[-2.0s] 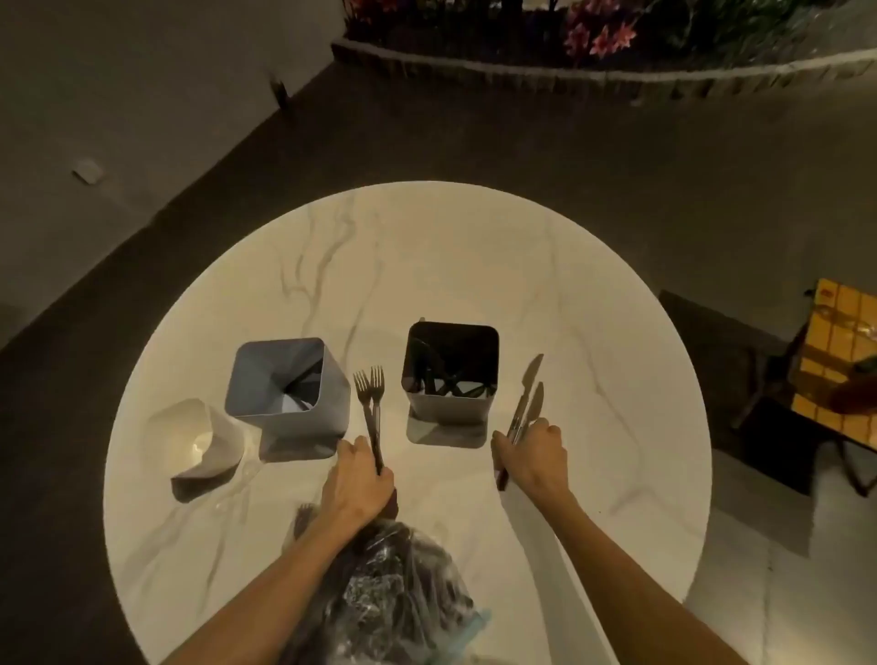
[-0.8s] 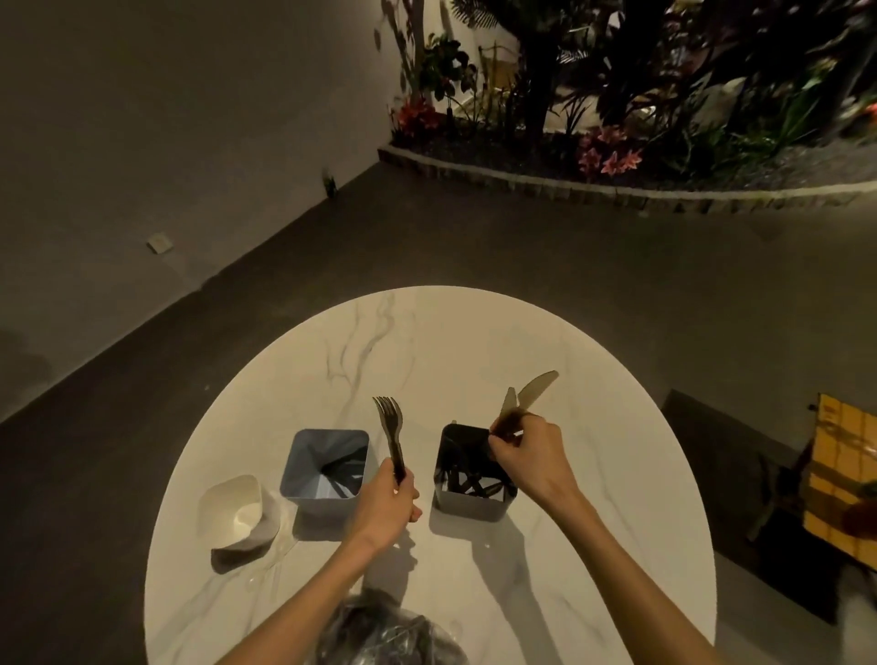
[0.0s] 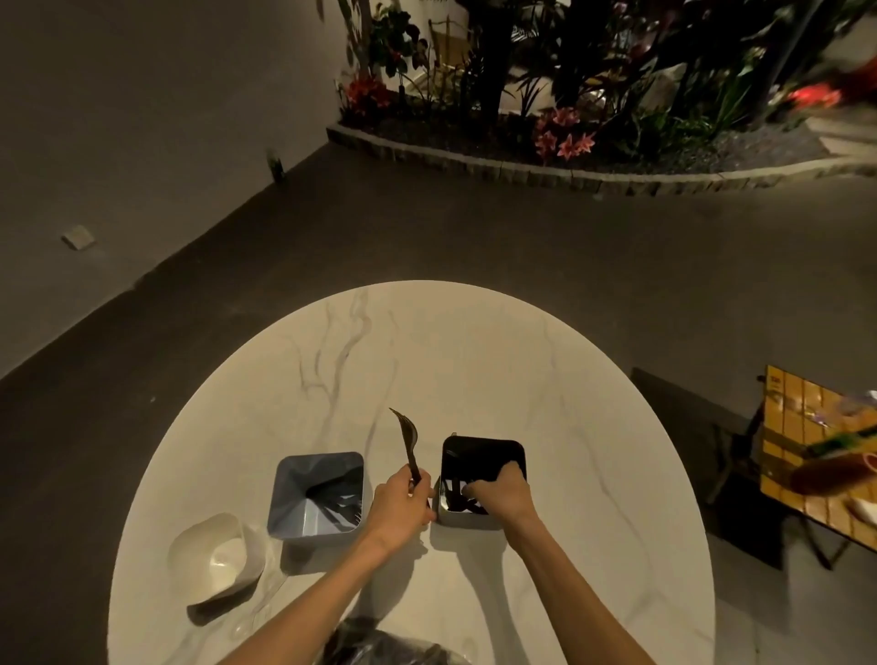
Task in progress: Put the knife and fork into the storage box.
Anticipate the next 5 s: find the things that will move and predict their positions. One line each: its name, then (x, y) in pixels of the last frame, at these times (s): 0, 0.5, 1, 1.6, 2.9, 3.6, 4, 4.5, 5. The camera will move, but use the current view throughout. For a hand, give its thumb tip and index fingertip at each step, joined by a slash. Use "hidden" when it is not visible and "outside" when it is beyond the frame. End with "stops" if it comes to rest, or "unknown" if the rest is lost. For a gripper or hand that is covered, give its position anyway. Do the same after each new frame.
pair of black plastic forks: (411, 452) (407, 457) (404, 460) (371, 466) (358, 457) (304, 495) (310, 503) hidden hidden
pair of dark plastic knives: (473, 487) (445, 469) (450, 462) hidden hidden hidden hidden hidden hidden
left hand: (424, 473)/(431, 477) (428, 480)/(433, 476) (425, 484)/(430, 480) (391, 488)/(398, 490) (370, 489)/(380, 495) (258, 522)/(276, 514) (260, 516)/(273, 511) (257, 564)/(264, 564) (242, 650)/(243, 622)
right hand: (472, 495)/(490, 474) (453, 495)/(451, 452) (447, 470)/(455, 454) (466, 466)/(472, 442) (352, 459)/(365, 412) (321, 478)/(316, 474) (335, 493)/(328, 483) (302, 497)/(297, 489) (256, 610)/(267, 600)

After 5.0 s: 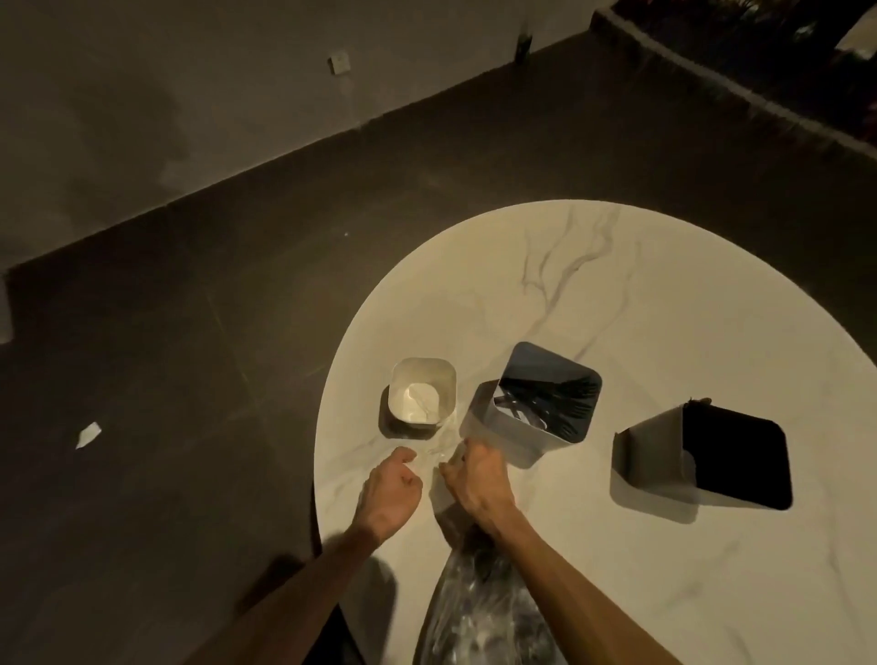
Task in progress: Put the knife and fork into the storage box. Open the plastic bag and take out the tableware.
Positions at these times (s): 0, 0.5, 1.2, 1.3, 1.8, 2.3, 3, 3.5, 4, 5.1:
clear plastic spoons: (441, 459) (424, 468) (434, 494) (434, 497) (424, 381) (424, 389) (434, 398) hidden hidden hidden
left hand: (415, 478)/(419, 457) (439, 476)/(419, 457) (444, 511)/(437, 510) (441, 503)/(434, 505) (415, 379)/(421, 367) (420, 371)/(426, 376) (429, 409)/(440, 411) (520, 429)/(533, 423) (603, 650)/(619, 622) outside
right hand: (441, 457)/(450, 454) (429, 457)/(443, 457) (445, 479)/(452, 488) (444, 482)/(451, 490) (434, 383)/(437, 395) (468, 345)/(466, 358) (494, 377)/(486, 388) (585, 449)/(572, 453) outside/(667, 654) outside

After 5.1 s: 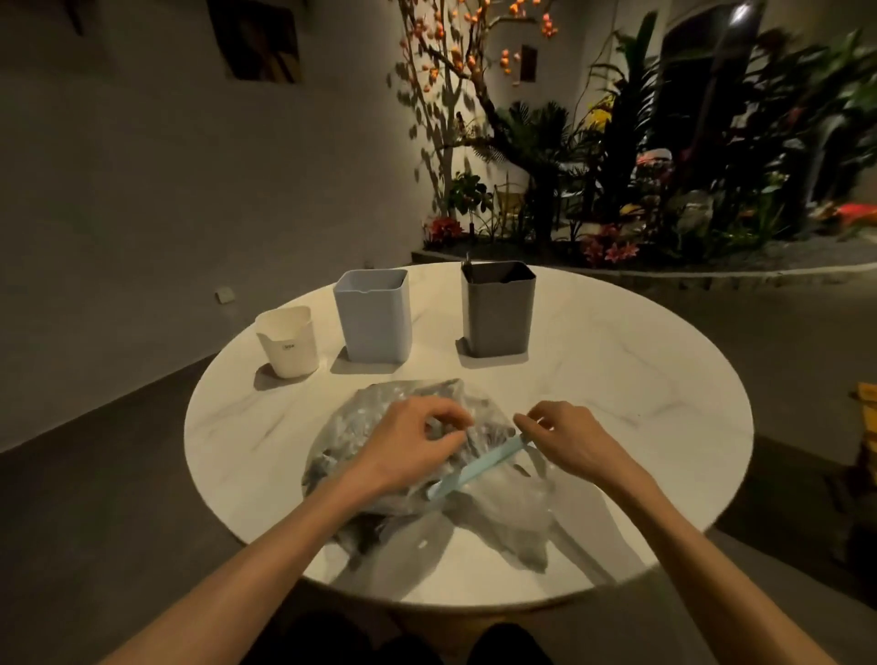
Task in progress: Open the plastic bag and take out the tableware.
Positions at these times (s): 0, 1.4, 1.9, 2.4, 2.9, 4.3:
clear plastic bag of cutlery: (411, 466) (398, 453) (403, 448) (422, 451) (426, 448) (413, 436)
light blue bag clip: (480, 466) (493, 378) (497, 377) (478, 387) (516, 353) (591, 399)
left hand: (462, 432)/(475, 425) (493, 389)/(495, 381) (490, 355)/(494, 353) (469, 313)/(483, 326) (543, 370)/(526, 332) (463, 315)/(455, 306)
right hand: (516, 414)/(523, 430) (503, 353)/(496, 391) (520, 350)/(508, 384) (543, 340)/(533, 364) (580, 325)/(568, 340) (505, 318)/(504, 321)

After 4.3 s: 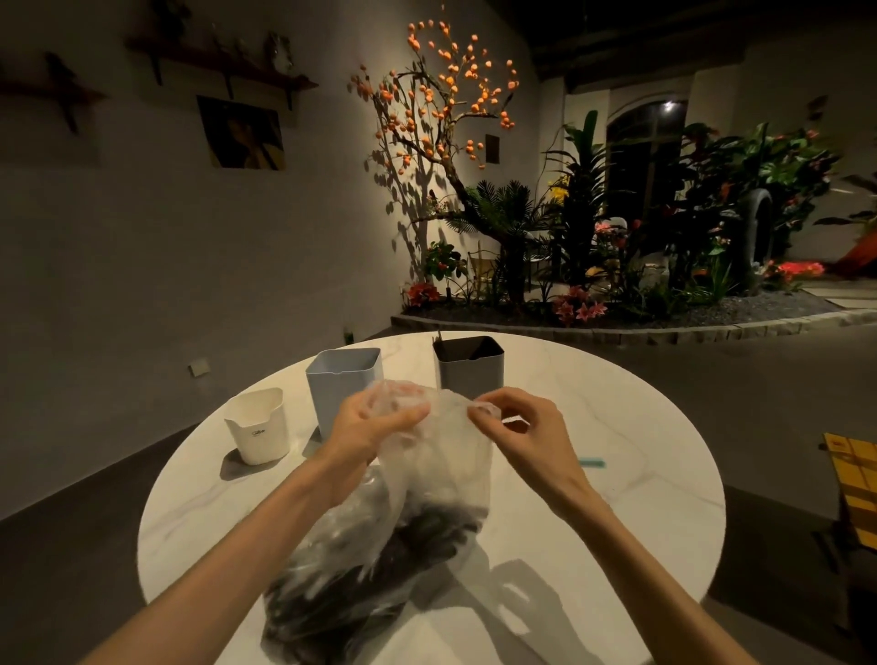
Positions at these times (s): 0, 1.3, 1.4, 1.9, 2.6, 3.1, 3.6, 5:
clear plastic bag of cutlery: (386, 528) (372, 574) (372, 566) (384, 563) (330, 545) (326, 537) (321, 532) (312, 516)
left hand: (429, 406)/(423, 395) (335, 537)/(360, 487) (333, 523)/(353, 461) (398, 570)/(383, 436) (359, 502)/(351, 405) (305, 495)/(339, 412) (298, 466)/(307, 398) (318, 466)/(293, 393)
right hand: (471, 406)/(471, 408) (452, 494)/(445, 459) (458, 478)/(459, 452) (430, 576)/(457, 475) (370, 525)/(378, 484) (371, 522)/(362, 452) (327, 503)/(307, 471) (348, 478)/(361, 480)

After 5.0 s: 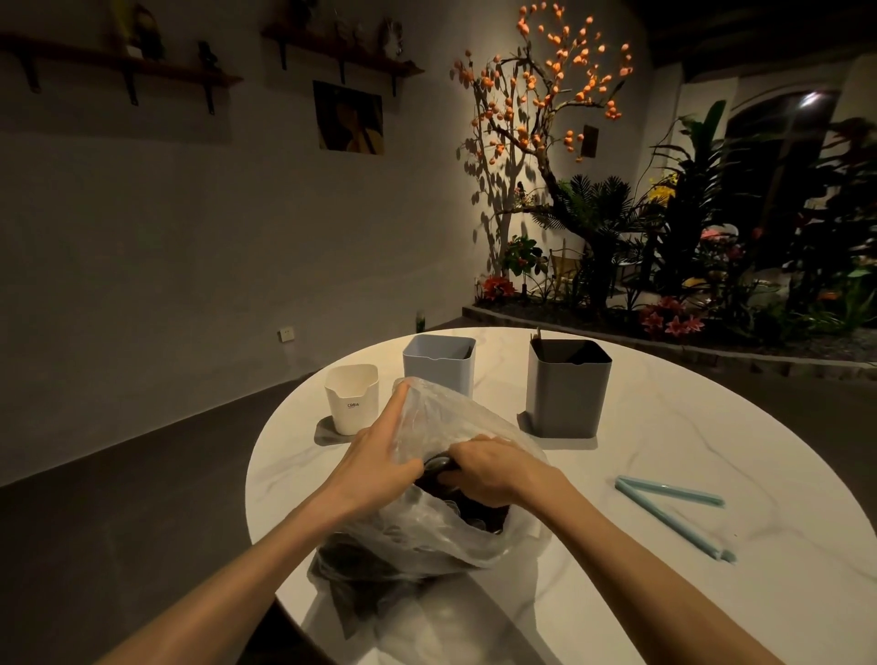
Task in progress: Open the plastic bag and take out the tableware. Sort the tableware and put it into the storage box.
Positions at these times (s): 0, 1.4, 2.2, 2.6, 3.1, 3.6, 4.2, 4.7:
clear plastic bag of cutlery: (428, 505) (489, 505) (496, 422) (496, 422) (496, 422) (446, 518) (423, 516) (414, 516)
bunch of dark plastic knives: (445, 473) (502, 365) (563, 439) (600, 289) (548, 334) (549, 350) stops
left hand: (423, 452)/(405, 375) (530, 350)/(536, 372) (572, 463)/(568, 439) (587, 383)/(574, 372) (512, 364)/(521, 364) (529, 504)/(536, 437) (392, 448)/(431, 418) (389, 509)/(402, 436)
right hand: (445, 468)/(455, 472) (519, 418)/(503, 415) (555, 391)/(539, 414) (584, 238)/(591, 275) (529, 300)/(529, 311) (525, 404)/(526, 416) (461, 502)/(455, 458) (439, 528)/(419, 484)

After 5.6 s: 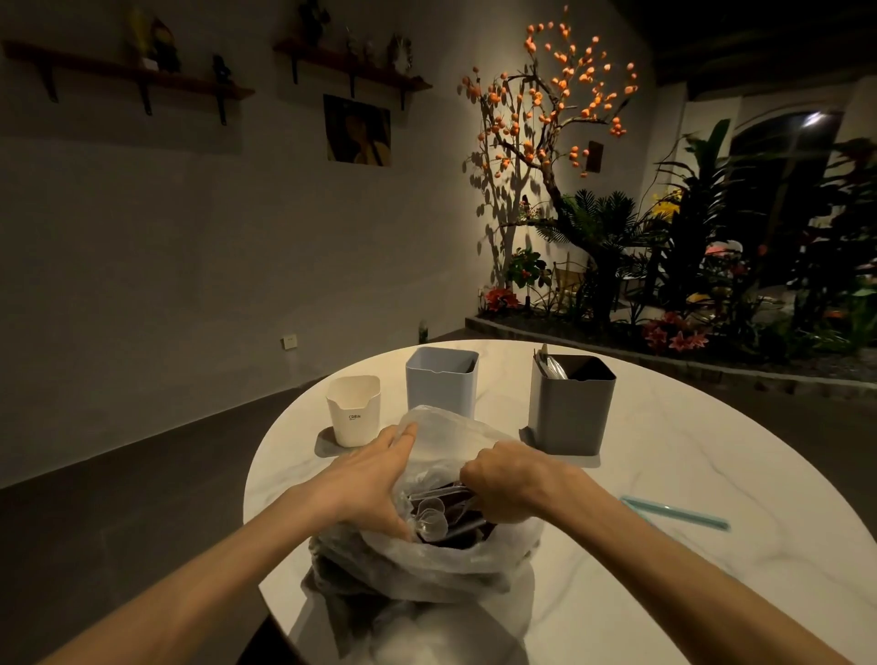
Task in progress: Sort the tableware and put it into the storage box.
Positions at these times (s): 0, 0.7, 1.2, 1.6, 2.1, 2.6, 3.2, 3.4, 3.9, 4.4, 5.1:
clear plastic bag of cutlery: (425, 528) (444, 519) (461, 512) stops
bunch of dark plastic knives: (459, 496) (546, 402) (529, 417) (517, 448) (511, 452) (498, 449) (493, 447) (504, 457) (500, 457) (529, 485) (458, 394)
clear plastic spoons: hidden (584, 416) (554, 428) (536, 458) (559, 454) (564, 458) (559, 452) (562, 452) (571, 439) (603, 433) (492, 391)
left hand: (422, 528)/(422, 411) (488, 420)/(484, 384) (544, 404)/(549, 419) (524, 416)/(535, 430) (514, 420)/(524, 427) (498, 418)/(505, 425) (517, 413)/(520, 427) (546, 429)/(551, 446) (519, 413)/(527, 421) (565, 449)/(570, 456) (516, 392)/(507, 376)
right hand: (477, 491)/(478, 486) (591, 444)/(594, 453) (534, 458)/(538, 466) (522, 445)/(501, 472) (540, 435)/(519, 460) (548, 450)/(541, 480) (550, 451)/(546, 477) (547, 447)/(545, 475) (597, 431)/(570, 439) (588, 415)/(560, 437) (480, 405)/(473, 400)

